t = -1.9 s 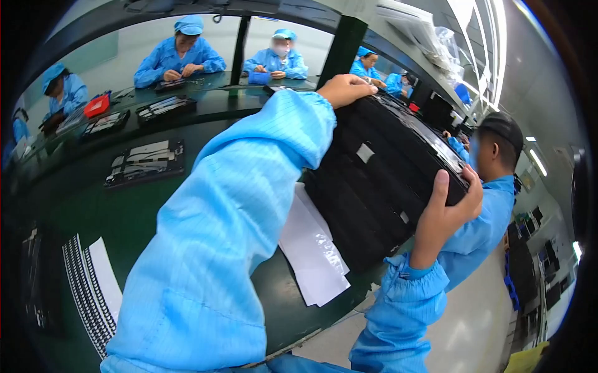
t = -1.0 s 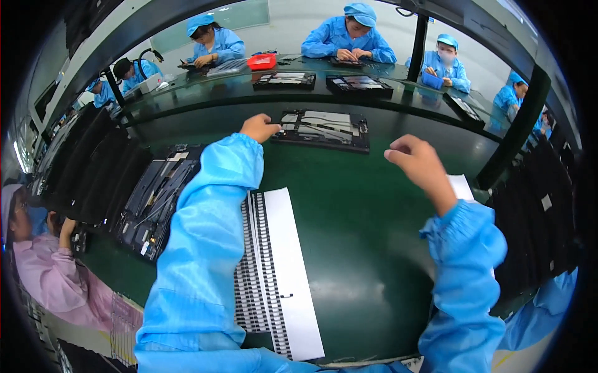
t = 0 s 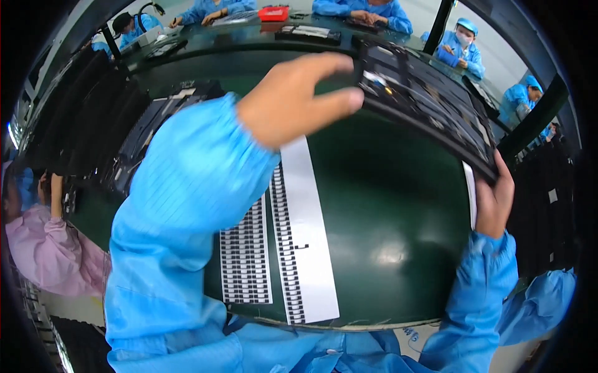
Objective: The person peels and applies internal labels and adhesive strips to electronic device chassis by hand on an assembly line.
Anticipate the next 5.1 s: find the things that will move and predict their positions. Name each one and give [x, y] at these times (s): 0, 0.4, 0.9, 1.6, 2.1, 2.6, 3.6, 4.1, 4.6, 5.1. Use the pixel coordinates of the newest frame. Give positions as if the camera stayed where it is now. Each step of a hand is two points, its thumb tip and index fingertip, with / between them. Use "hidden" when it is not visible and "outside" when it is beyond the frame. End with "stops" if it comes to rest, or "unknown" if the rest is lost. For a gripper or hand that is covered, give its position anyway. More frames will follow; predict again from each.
black tablet chassis: [425, 104] [407, 222] [394, 220] [394, 220] [394, 220] [388, 217] [386, 219] [386, 219] [385, 219] [394, 214]
mostly used white sheet of black stickers: [302, 233] [312, 236] [313, 234] [306, 219] [297, 199] stops
small black adhesive sticker: [301, 247] [301, 247] [301, 247] [383, 266] [429, 273] [403, 262] [398, 263] [400, 262] [397, 262] hidden
left hand: [357, 107]/[346, 64] [300, 263]/[319, 236] [297, 279]/[307, 225] [291, 269]/[302, 219] [339, 306]/[367, 268] [359, 290]/[368, 284] [365, 293]/[371, 286] [365, 295]/[368, 287] [362, 300]/[369, 297] [362, 285]/[391, 276]
right hand: [479, 168]/[489, 150] [474, 240]/[468, 229] [372, 278]/[377, 262] [317, 264]/[325, 256] [427, 289]/[433, 282] [402, 281]/[409, 275] [402, 283]/[408, 274] [404, 286]/[409, 272] [402, 289]/[405, 272] [410, 279]/[414, 262]

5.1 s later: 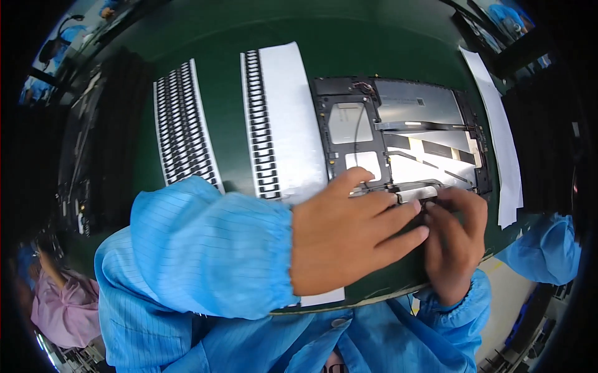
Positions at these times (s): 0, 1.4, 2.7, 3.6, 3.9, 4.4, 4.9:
black tablet chassis: [404, 140] [417, 155] [419, 139] [408, 142] [405, 138] [413, 151] [398, 115]
mostly used white sheet of black stickers: [288, 159] [286, 181] [247, 101] stops
left hand: [375, 246]/[412, 231] [270, 263]/[289, 185] [432, 238]/[441, 226] [434, 240]/[440, 224] [431, 238]/[443, 219] [319, 206]/[327, 142] [346, 159]/[321, 70]
right hand: [434, 227]/[438, 207] [389, 262]/[400, 257] unknown

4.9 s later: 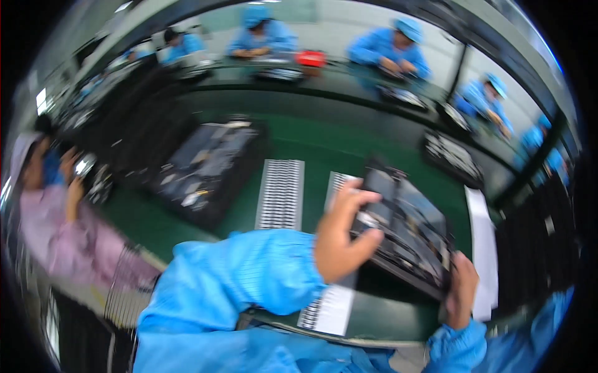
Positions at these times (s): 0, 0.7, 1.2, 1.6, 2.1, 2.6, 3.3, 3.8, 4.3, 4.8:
black tablet chassis: [404, 228] [215, 122] [206, 155] [205, 156] stops
black tablet chassis: [453, 157] [453, 157] [453, 157] [453, 157] [453, 157] [453, 157] [391, 138] [396, 134] [413, 258] [401, 250]
mostly used white sheet of black stickers: [332, 280] [332, 280] [332, 280] [332, 280] [332, 280] [337, 254] [328, 251] [328, 251] [332, 264] [337, 260]
left hand: [373, 237]/[374, 196] [171, 191]/[148, 170] [197, 202]/[160, 191] [192, 192]/[157, 191] [263, 249]/[233, 194] [334, 245]/[359, 200] [367, 127]/[354, 113] [335, 134]/[336, 100] [303, 281]/[326, 252] [302, 292]/[322, 275]
right hand: [460, 255]/[453, 252] [312, 51]/[299, 65] [276, 92]/[268, 106] [257, 107]/[254, 112] [315, 97]/[322, 100] [349, 259]/[355, 222] [432, 145]/[435, 159] [464, 155]/[454, 152] [475, 274]/[466, 266] [340, 316]/[345, 304]

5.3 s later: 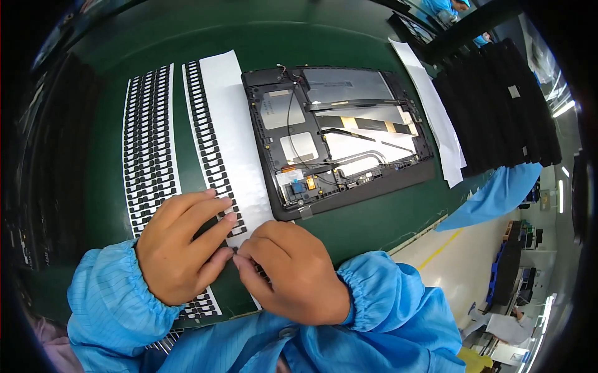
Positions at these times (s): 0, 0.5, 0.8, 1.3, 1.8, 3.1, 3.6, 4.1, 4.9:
black tablet chassis: [341, 135] [341, 135] [329, 128] [326, 128] [327, 127] [326, 133] [323, 135] [332, 131] [338, 133]
mostly used white sheet of black stickers: [227, 173] [215, 142] [215, 142] [215, 142] [215, 142] [215, 142] [215, 142] [215, 142] [242, 176]
left hand: [218, 252]/[228, 221] [293, 249]/[315, 225] [315, 230]/[329, 217] [316, 236]/[328, 223] [318, 235]/[330, 222] [335, 237]/[344, 222] [333, 240]/[340, 226] [331, 238]/[348, 219] [223, 247]/[242, 203]
right hand: [249, 260]/[250, 251] [406, 191]/[408, 183] [371, 201]/[377, 189] [371, 200]/[378, 188] [373, 196]/[378, 187] [374, 203]/[379, 187] [375, 208]/[375, 188] [376, 206]/[376, 185] [261, 259]/[257, 248]

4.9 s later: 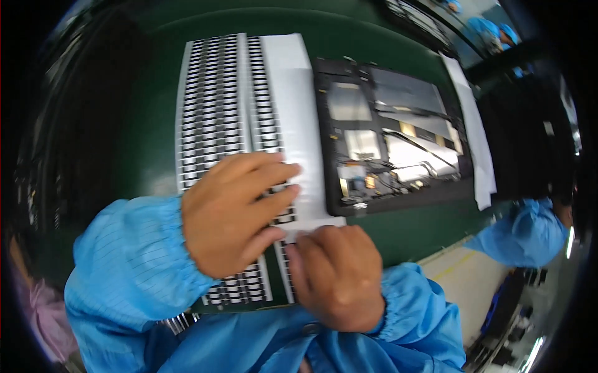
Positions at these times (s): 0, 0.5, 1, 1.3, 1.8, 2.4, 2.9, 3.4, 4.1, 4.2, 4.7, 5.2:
black tablet chassis: [394, 135] [394, 135] [398, 131] [401, 129] [406, 129] [401, 129] [397, 130] [388, 133] [406, 115] [411, 105] hidden [36, 127]
mostly used white sheet of black stickers: [294, 163] [311, 157] [236, 370] stops
left hand: [263, 235]/[296, 192] [263, 231]/[294, 193] [410, 226]/[420, 216] [410, 230]/[417, 220] [436, 226]/[437, 210] [435, 217]/[438, 208] [435, 218]/[435, 207] [401, 247]/[445, 177] [379, 191]/[352, 87] [387, 195]/[368, 79] unknown
right hand: [302, 253]/[303, 241] [460, 205]/[460, 205] [456, 195]/[457, 189] [458, 195]/[459, 190] [456, 193]/[457, 189] [461, 197]/[466, 187] [451, 206]/[456, 192] [469, 186]/[476, 163] [470, 145]/[463, 130] [479, 143]/[469, 128] unknown

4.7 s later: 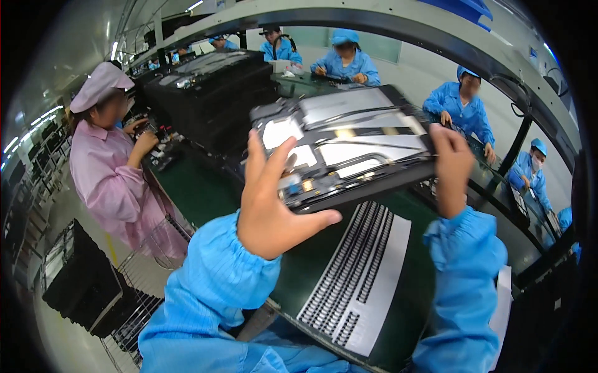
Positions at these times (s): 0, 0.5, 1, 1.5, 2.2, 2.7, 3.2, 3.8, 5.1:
black tablet chassis: [344, 147] [288, 156] [287, 160] [301, 154] [301, 154] [301, 154] [301, 154] hidden hidden
black tablet chassis: [425, 191] [425, 191] [425, 191] [425, 191] [424, 176] [466, 227] [435, 324] [429, 304] [427, 307]
mostly used white sheet of black stickers: [377, 284] [377, 284] [377, 284] [377, 284] [377, 284] [377, 284] [383, 280] [387, 277] [383, 268]
left hand: [329, 217]/[294, 140] [290, 207]/[258, 168] [238, 170]/[230, 159] [415, 197]/[419, 173] [393, 167]/[381, 151] [429, 211]/[422, 175] unknown
right hand: [435, 126]/[435, 128] [351, 120]/[348, 127] [350, 127]/[340, 136] [473, 175]/[465, 180] [458, 191]/[456, 198] [494, 289]/[510, 262] [480, 345]/[482, 335] [364, 329]/[372, 321] [430, 355]/[433, 352]

